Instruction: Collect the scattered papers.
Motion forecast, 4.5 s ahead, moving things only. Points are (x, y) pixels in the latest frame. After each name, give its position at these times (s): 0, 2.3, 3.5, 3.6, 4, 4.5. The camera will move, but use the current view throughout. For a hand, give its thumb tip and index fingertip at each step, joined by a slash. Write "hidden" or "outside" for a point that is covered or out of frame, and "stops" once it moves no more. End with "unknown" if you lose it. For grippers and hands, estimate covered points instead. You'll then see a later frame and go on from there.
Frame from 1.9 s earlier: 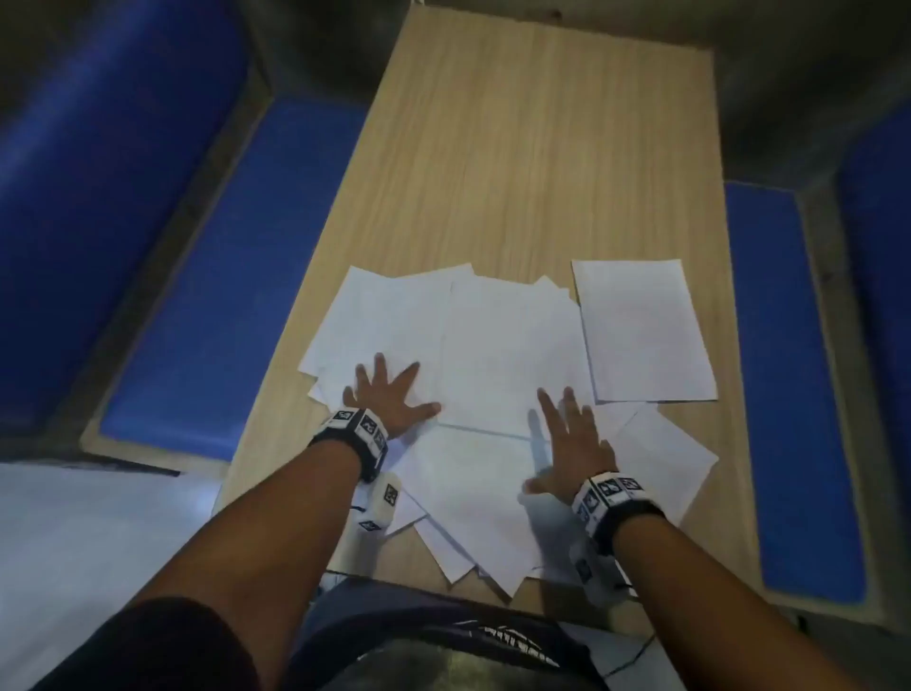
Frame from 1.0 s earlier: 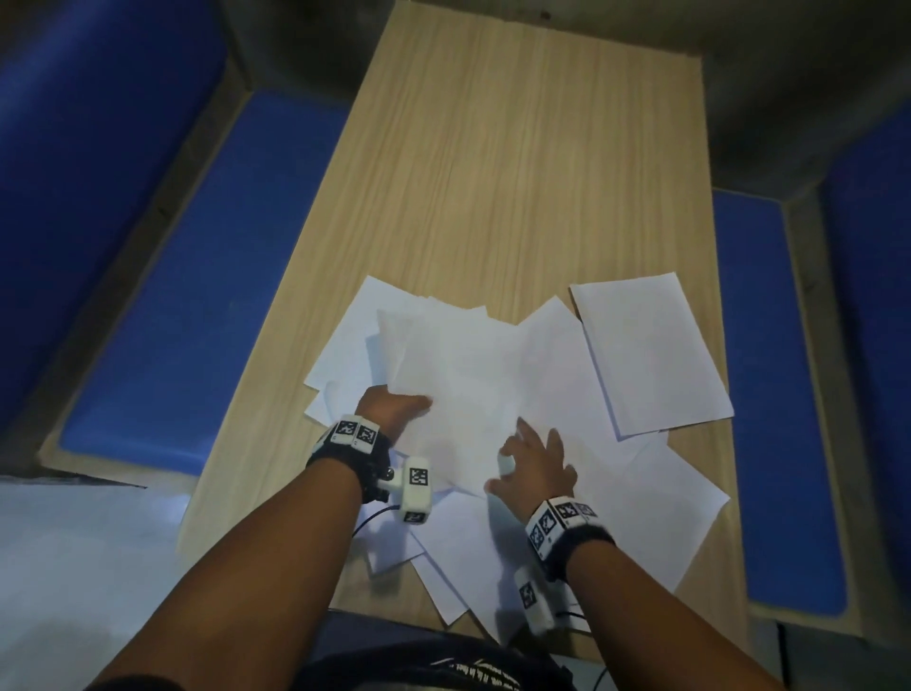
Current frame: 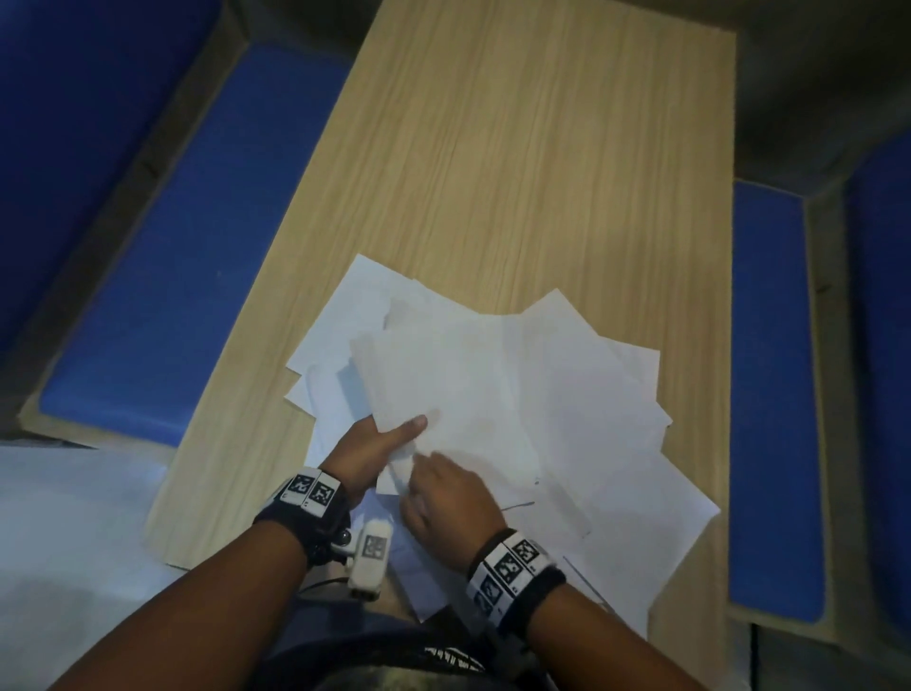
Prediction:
stack of white papers: (448, 399) (357, 427) (294, 422) (291, 422) (274, 426) (267, 432)
bunch of white sheets: (598, 442) (558, 410) (550, 501) (555, 503) (647, 483) (529, 478)
left hand: (424, 419)/(419, 416) (313, 440)/(308, 410) (250, 445)/(243, 416) (248, 446)/(242, 416) (233, 447)/(229, 422) (222, 457)/(213, 428)
right hand: (405, 496)/(414, 481) (582, 468)/(598, 461) (616, 492)/(636, 481) (623, 509)/(633, 501) (718, 453)/(715, 424) (581, 454)/(581, 434)

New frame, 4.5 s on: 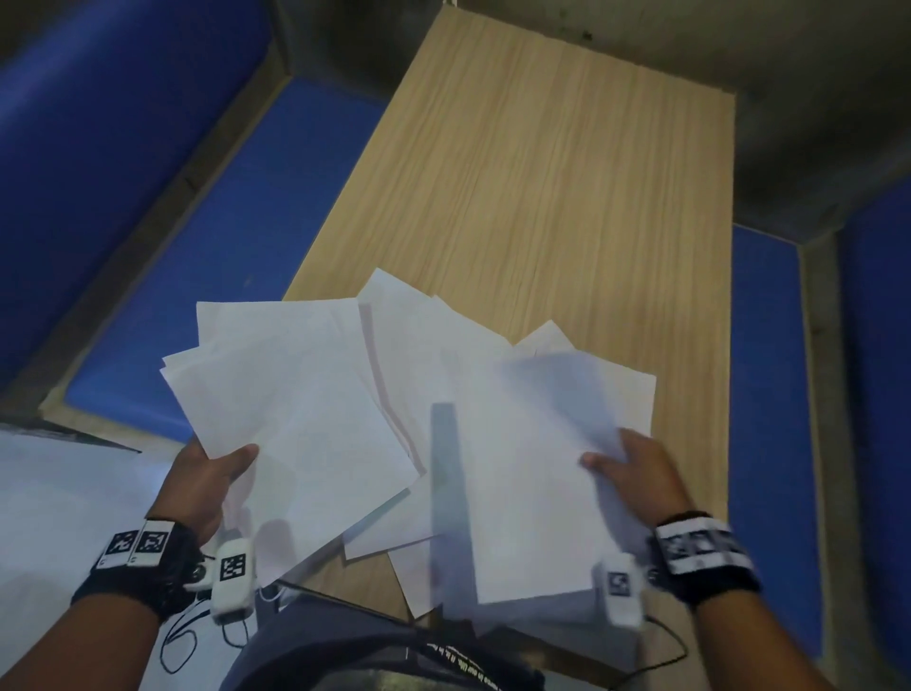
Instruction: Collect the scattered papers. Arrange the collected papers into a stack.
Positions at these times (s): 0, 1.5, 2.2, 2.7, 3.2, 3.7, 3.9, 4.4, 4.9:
stack of white papers: (296, 425) (200, 404) (245, 403) (314, 415) (492, 423) (536, 381) (512, 422) (502, 435) (481, 408)
bunch of white sheets: (541, 477) (422, 460) (507, 513) (508, 510) hidden hidden hidden hidden hidden
left hand: (251, 446)/(244, 419) (162, 436)/(150, 418) (207, 430)/(201, 407) (269, 428)/(264, 404) (408, 424)/(405, 404) (466, 403)/(447, 370) (462, 432)/(452, 394) (466, 448)/(450, 429) (406, 426)/(395, 442)
right hand: (589, 460)/(589, 442) (454, 436)/(486, 415) (541, 510)/(580, 477) (552, 507)/(560, 499) (563, 436)/(576, 412) (567, 416)/(592, 392) (528, 434)/(551, 416) (522, 462)/(534, 451) (503, 464)/(508, 441)

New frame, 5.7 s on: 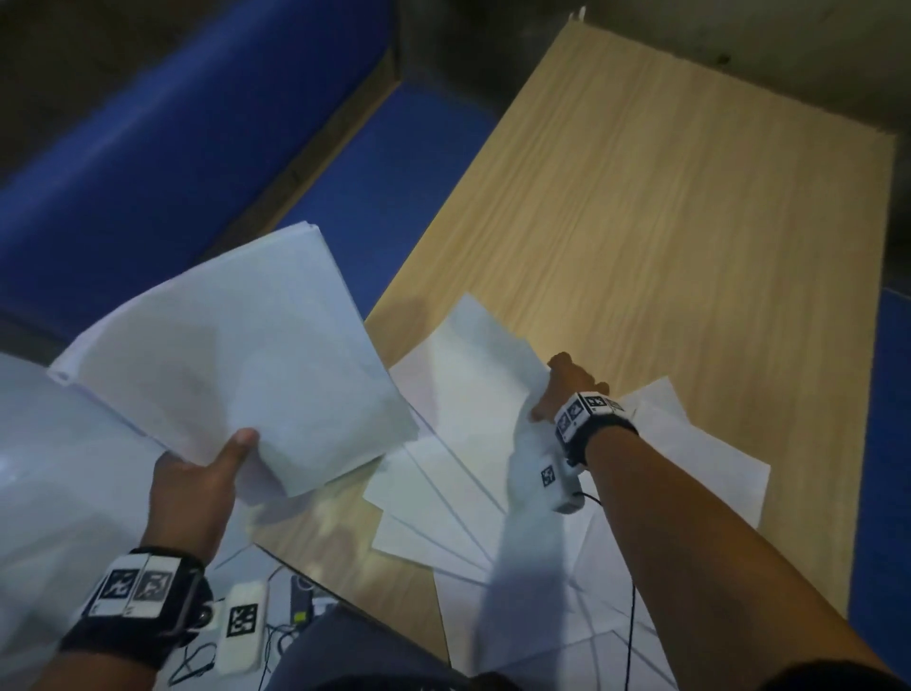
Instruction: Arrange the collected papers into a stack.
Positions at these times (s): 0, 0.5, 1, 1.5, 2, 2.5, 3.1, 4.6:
stack of white papers: (242, 363) (268, 358) (263, 373) (256, 378) (263, 366) (303, 359) (310, 358) (286, 353)
bunch of white sheets: (470, 385) (504, 365) (501, 397) (511, 334) (801, 318) (707, 632) outside (714, 432)
left hand: (250, 430)/(229, 422) (267, 422)/(253, 416) (265, 435)/(249, 435) (260, 437)/(246, 440) (270, 434)/(257, 437) (308, 427)/(295, 422) (310, 426)/(289, 412) (277, 399)/(265, 391)
right hand: (530, 415)/(550, 379) (568, 370)/(559, 353) (562, 360)/(554, 359) (602, 339)/(593, 316) (844, 366)/(841, 343) (671, 595)/(735, 628) (846, 543)/(875, 537) (703, 398)/(710, 375)

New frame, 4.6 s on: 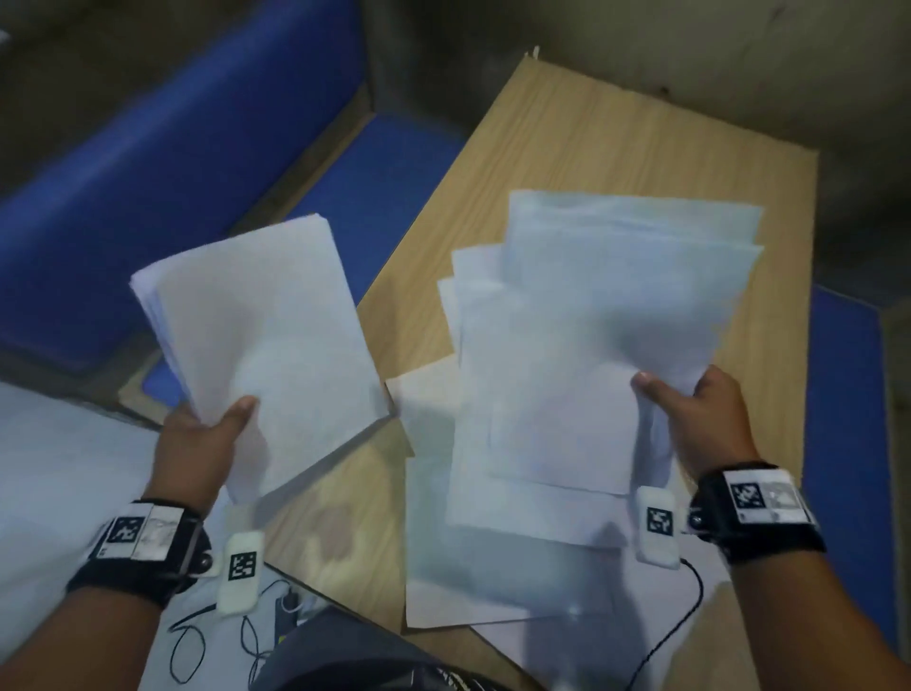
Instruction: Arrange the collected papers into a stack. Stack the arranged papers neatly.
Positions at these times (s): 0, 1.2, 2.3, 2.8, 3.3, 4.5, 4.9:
stack of white papers: (263, 353) (577, 461) (564, 503) (415, 343) (327, 350) (372, 383) (370, 384)
bunch of white sheets: (491, 570) (491, 570) (491, 570) (497, 553) (494, 528) (628, 514) (633, 534)
left hand: (256, 394)/(244, 389) (533, 466)/(519, 428) (524, 522)/(522, 486) (396, 404)/(383, 395) (330, 410)/(305, 407) (359, 440)/(339, 425) (359, 441)/(344, 431)
right hand: (639, 376)/(644, 356) (600, 481)/(630, 458) (579, 530)/(595, 517) (516, 528)/(517, 456) (517, 481)/(521, 473) (653, 505)/(676, 499) (666, 520)/(680, 493)

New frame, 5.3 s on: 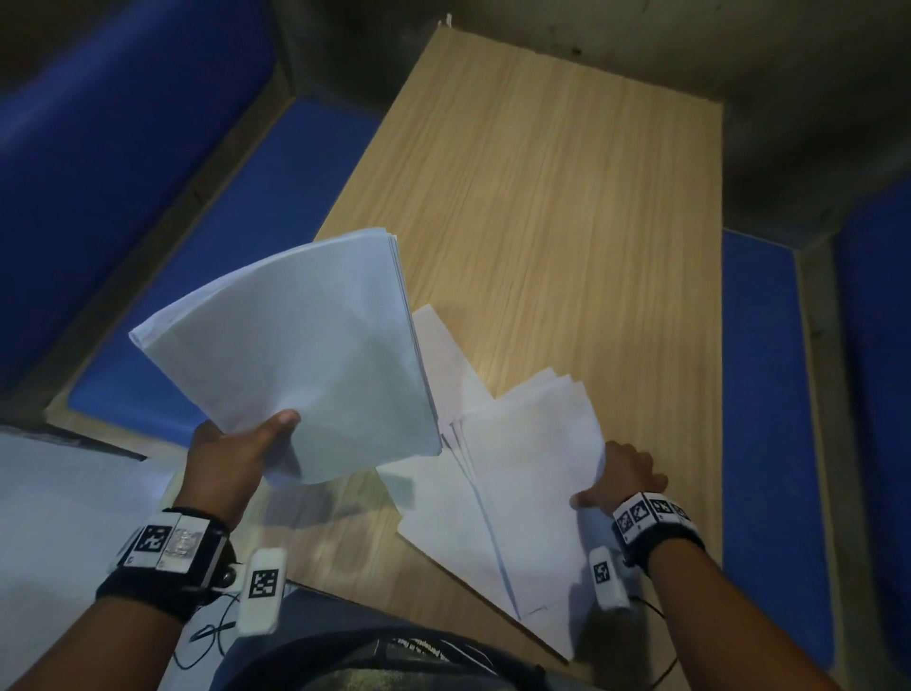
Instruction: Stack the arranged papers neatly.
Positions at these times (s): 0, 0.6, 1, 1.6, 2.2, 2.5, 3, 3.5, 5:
stack of white papers: (299, 356) (265, 348) (256, 347) (239, 340) (205, 343) (248, 376) (462, 419) (526, 372) (517, 405)
bunch of white sheets: (534, 492) (515, 502) (486, 530) (441, 470) (419, 431) (472, 394) hidden hidden hidden
left hand: (289, 414)/(263, 403) (262, 408)/(238, 397) (256, 407)/(228, 396) (248, 395)/(226, 399) (203, 399)/(184, 398) (232, 406)/(215, 400) (382, 381)/(408, 406) (462, 388)/(447, 356) (466, 404)/(457, 381)
right hand: (568, 500)/(607, 455) (574, 500)/(569, 467) (538, 526)/(556, 475) (490, 437)/(500, 424) (473, 411)/(482, 408) (526, 400)/(525, 388) (515, 430)/(542, 403) (541, 413)/(576, 390) (554, 432)/(567, 400)

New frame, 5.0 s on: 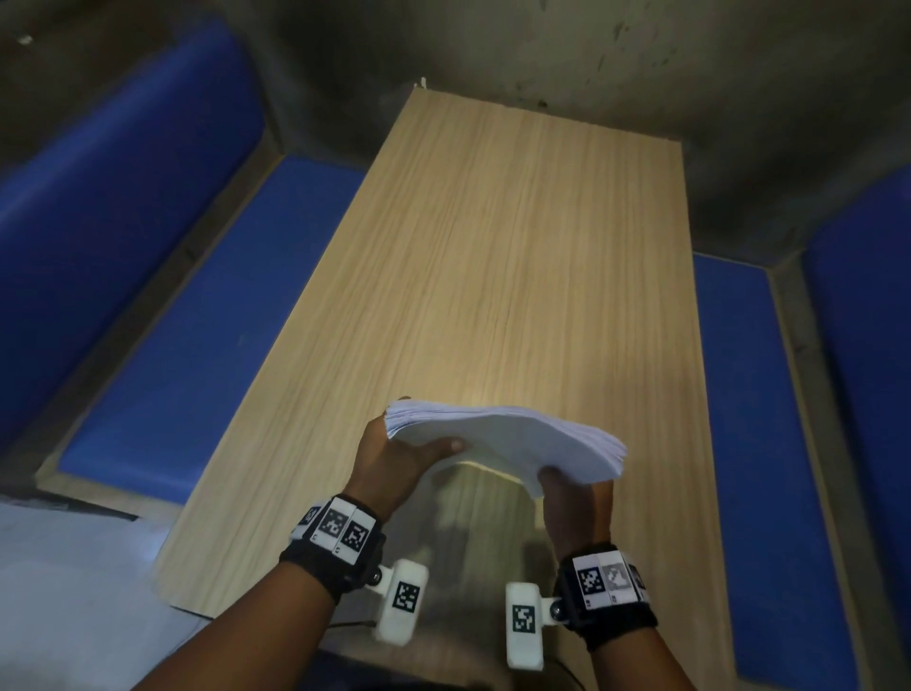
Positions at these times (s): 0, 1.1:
stack of white papers: (505, 442) (472, 492)
left hand: (455, 445)/(445, 422) (417, 485)/(416, 453)
right hand: (543, 467)/(553, 434) (529, 522)/(537, 491)

